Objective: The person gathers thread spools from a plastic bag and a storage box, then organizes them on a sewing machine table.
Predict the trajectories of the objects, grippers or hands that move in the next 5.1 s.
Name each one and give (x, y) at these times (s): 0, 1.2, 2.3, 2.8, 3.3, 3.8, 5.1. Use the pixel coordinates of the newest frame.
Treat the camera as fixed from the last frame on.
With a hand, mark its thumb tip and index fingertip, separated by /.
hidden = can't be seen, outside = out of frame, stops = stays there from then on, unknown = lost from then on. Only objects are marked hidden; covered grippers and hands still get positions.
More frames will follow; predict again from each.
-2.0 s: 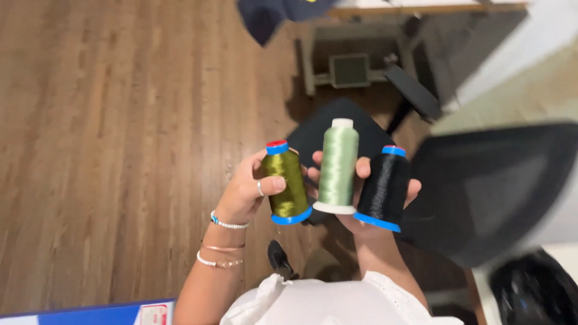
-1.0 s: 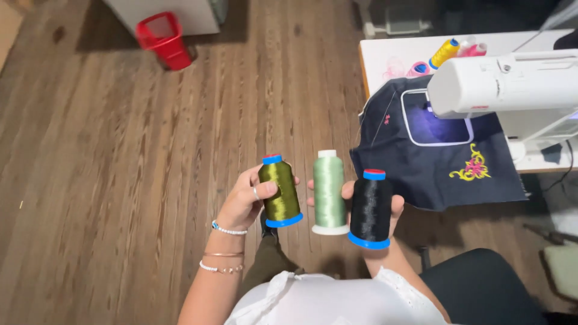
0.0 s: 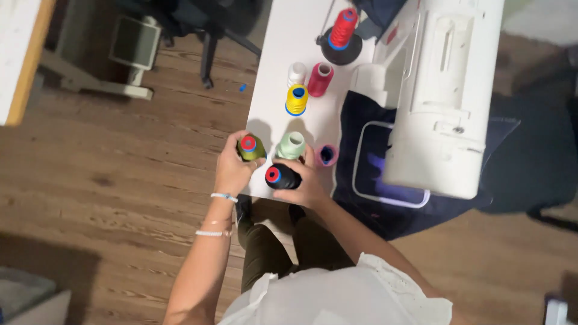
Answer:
olive green thread spool: (251, 148) (271, 117) hidden hidden hidden hidden hidden
pale green thread spool: (291, 146) (296, 123) hidden hidden hidden hidden hidden
black thread spool: (283, 177) (285, 147) hidden hidden hidden hidden hidden
left hand: (266, 162)/(249, 135) (232, 148)/(227, 113) outside outside outside outside outside
right hand: (271, 195)/(276, 161) (263, 178)/(301, 166) outside outside outside outside unknown

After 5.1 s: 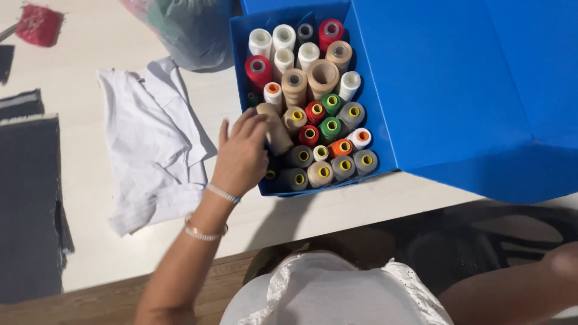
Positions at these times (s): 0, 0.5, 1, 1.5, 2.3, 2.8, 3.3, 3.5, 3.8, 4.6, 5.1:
blue storage box lid: (470, 90) (470, 90) (470, 90) (470, 90) (470, 90) (470, 90) (470, 90) (470, 90) (470, 90) (470, 90) (437, 96)
beige thread spool: (275, 129) (276, 142) (267, 83) (240, 48) (270, 104) (274, 113) (266, 125) (268, 127) (273, 127) stops
white thread spool with yellow core: (321, 153) (321, 153) (321, 153) (321, 153) (329, 146) (365, 101) (299, 64) (266, 48) (246, 73) (236, 149) (159, 167)
left hand: (262, 156)/(270, 126) (272, 135)/(294, 127) (270, 98)/(265, 54) (250, 48)/(229, 23) (275, 121)/(271, 83) (273, 125)/(284, 90) (279, 74)/(294, 69) (249, 55)/(270, 61) (222, 84)/(248, 78) (212, 131)/(232, 123) (141, 176)/(167, 170)

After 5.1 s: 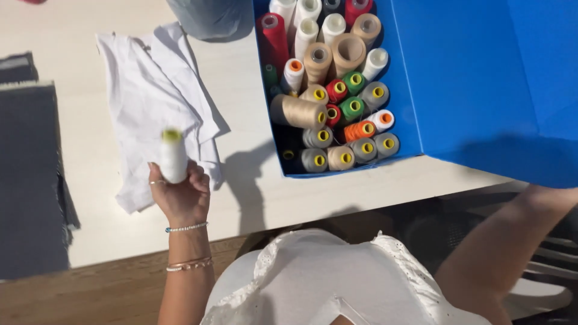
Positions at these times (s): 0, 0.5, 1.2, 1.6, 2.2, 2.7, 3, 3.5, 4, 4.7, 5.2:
blue storage box lid: (479, 111) (473, 95) (170, 216) hidden hidden hidden hidden hidden hidden hidden hidden
white thread spool with yellow core: (173, 155) (190, 186) (56, 316) outside outside outside outside outside outside outside outside
left hand: (155, 165)/(182, 159) (181, 207)/(199, 192) outside/(64, 318) outside outside outside outside outside outside outside outside

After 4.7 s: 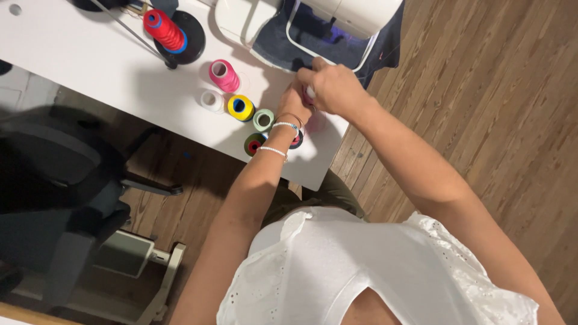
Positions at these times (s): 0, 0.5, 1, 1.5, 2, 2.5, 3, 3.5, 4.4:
white thread spool with yellow core: (311, 91) (322, 87) (374, 94) (362, 107) (352, 99) (323, 106) (233, 90) (196, 9) (196, 82)
light pink thread spool: (306, 95) (312, 90) (333, 83) (349, 93) (385, 46) (329, 70) (194, 55) outside (199, 64)
left hand: (308, 99)/(301, 82) (310, 105)/(308, 85) (321, 95)/(342, 71) (335, 87)/(352, 78) (365, 60)/(356, 17) (337, 109)/(318, 58) (238, 78)/(217, 66) (195, 21)/outside (210, 85)/(189, 52)
right hand: (312, 97)/(305, 84) (313, 103)/(321, 79) (367, 109)/(380, 85) (349, 118)/(355, 94) (355, 105)/(353, 77) (314, 109)/(319, 88) (296, 99)/(298, 68) (272, 92)/(271, 80) (213, 44)/(202, 30)

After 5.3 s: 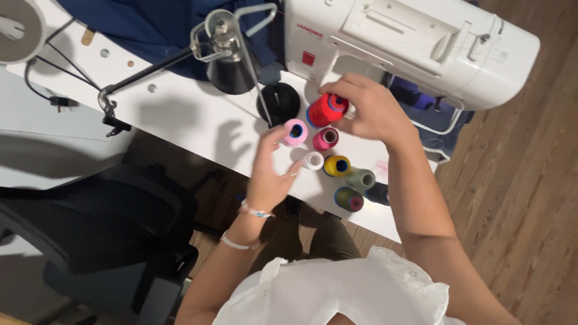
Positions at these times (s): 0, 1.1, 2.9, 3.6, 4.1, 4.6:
red thread spool: (326, 110) (272, 164) hidden outside (210, 108) (316, 166)
left hand: (304, 161)/(285, 130) (251, 159)/(276, 142) unknown
right hand: (329, 125)/(321, 93) (312, 155)/(310, 159) (258, 57)/(270, 63) (267, 113)/(265, 46) (344, 157)/(318, 150) (398, 51)/(408, 50)

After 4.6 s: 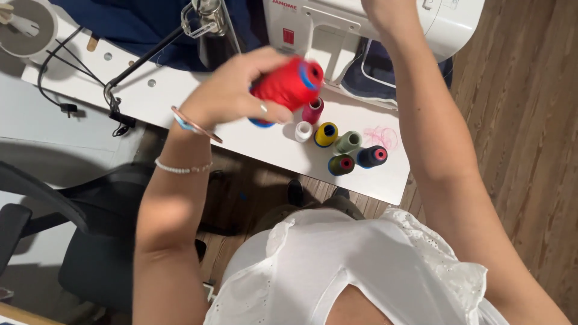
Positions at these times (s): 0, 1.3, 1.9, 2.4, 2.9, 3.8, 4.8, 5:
white thread spool with yellow core: (277, 119) (277, 119) (277, 119) (277, 119) (277, 119) (277, 119) (272, 111) (269, 100)
light pink thread spool: (277, 101) (277, 101) (277, 101) (277, 101) (277, 101) (277, 101) (283, 84) (298, 63)
red thread spool: (285, 90) (254, 132) (244, 101) (221, 118) (243, 118) (248, 142) (233, 123) (233, 123)
left hand: (290, 122)/(303, 73) (256, 116)/(259, 97) (233, 96)/(243, 76) (205, 89)/(237, 85) (245, 115)/(239, 108) (243, 141)/(246, 144) (241, 147)/(220, 136) (250, 129)/(240, 115)
right hand: (354, 7)/(362, 4) (271, 94)/(267, 87) (289, 115)/(288, 114) (272, 80)/(275, 76) (265, 139)/(264, 135) (272, 149)/(279, 139) (278, 102)/(294, 78) (291, 74)/(305, 61)

